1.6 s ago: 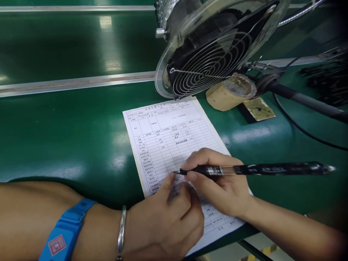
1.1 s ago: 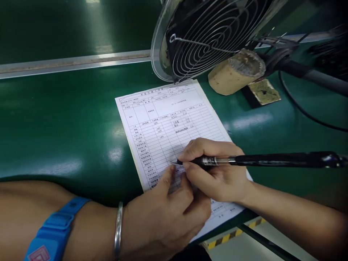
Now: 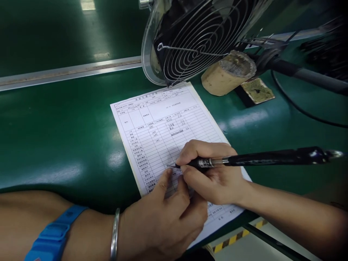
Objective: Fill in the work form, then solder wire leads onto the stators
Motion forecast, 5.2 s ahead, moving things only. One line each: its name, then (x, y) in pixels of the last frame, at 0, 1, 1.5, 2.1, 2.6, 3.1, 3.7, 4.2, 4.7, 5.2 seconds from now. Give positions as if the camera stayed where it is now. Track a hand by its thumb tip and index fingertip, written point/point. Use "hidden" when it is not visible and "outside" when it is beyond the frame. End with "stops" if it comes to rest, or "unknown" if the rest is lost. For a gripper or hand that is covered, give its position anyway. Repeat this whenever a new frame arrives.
black pen: (256, 159) (265, 126) (274, 138) (275, 146) (279, 148) (280, 147) (288, 143) (279, 145) (284, 145) (287, 144)
left hand: (191, 229)/(208, 205) (199, 215)/(202, 200) (215, 211)/(219, 195) (215, 210)/(221, 195) (214, 210)/(221, 194) (213, 210)/(223, 194) (213, 208)/(219, 193) (210, 210)/(218, 194) stops
right hand: (187, 164)/(186, 172) (205, 145)/(211, 150) (207, 149)/(205, 151) (207, 154)/(206, 157) (208, 155)/(208, 158) (208, 156)/(209, 159) (212, 152)/(213, 156) stops

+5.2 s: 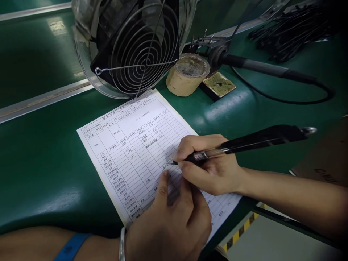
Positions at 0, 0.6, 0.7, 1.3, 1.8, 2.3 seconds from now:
black pen: (243, 144) (245, 144) (242, 144) (251, 123) (253, 131) (255, 132)
right hand: (185, 161)/(182, 166) (186, 161)/(185, 166) (186, 161)/(185, 166) (194, 147)/(197, 151) (193, 153)/(199, 156) (194, 154)/(202, 156)

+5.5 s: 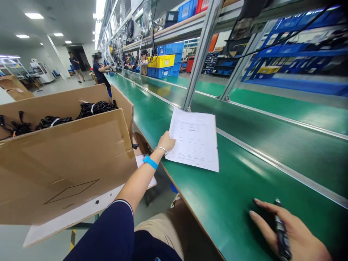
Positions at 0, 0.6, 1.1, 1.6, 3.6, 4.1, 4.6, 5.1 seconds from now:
black pen: (282, 231) (268, 220) (272, 222) (271, 223) hidden (266, 220) stops
flat brown cardboard sheet: (138, 147) (138, 147) (138, 147) (138, 147) hidden (160, 192) (161, 213) (149, 204)
left hand: (175, 139)/(174, 135) (155, 173)/(154, 169) unknown
right hand: (252, 212)/(254, 205) (254, 213)/(252, 202) (258, 216)/(256, 206) (256, 214)/(253, 204) unknown

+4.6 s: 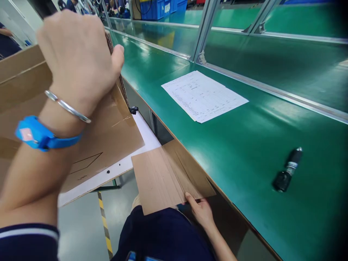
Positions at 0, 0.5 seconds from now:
flat brown cardboard sheet: (169, 177) (155, 172)
left hand: (126, 50)/(100, 49) (108, 34)/(95, 49)
right hand: (184, 192)/(191, 209) (173, 178)/(173, 185)

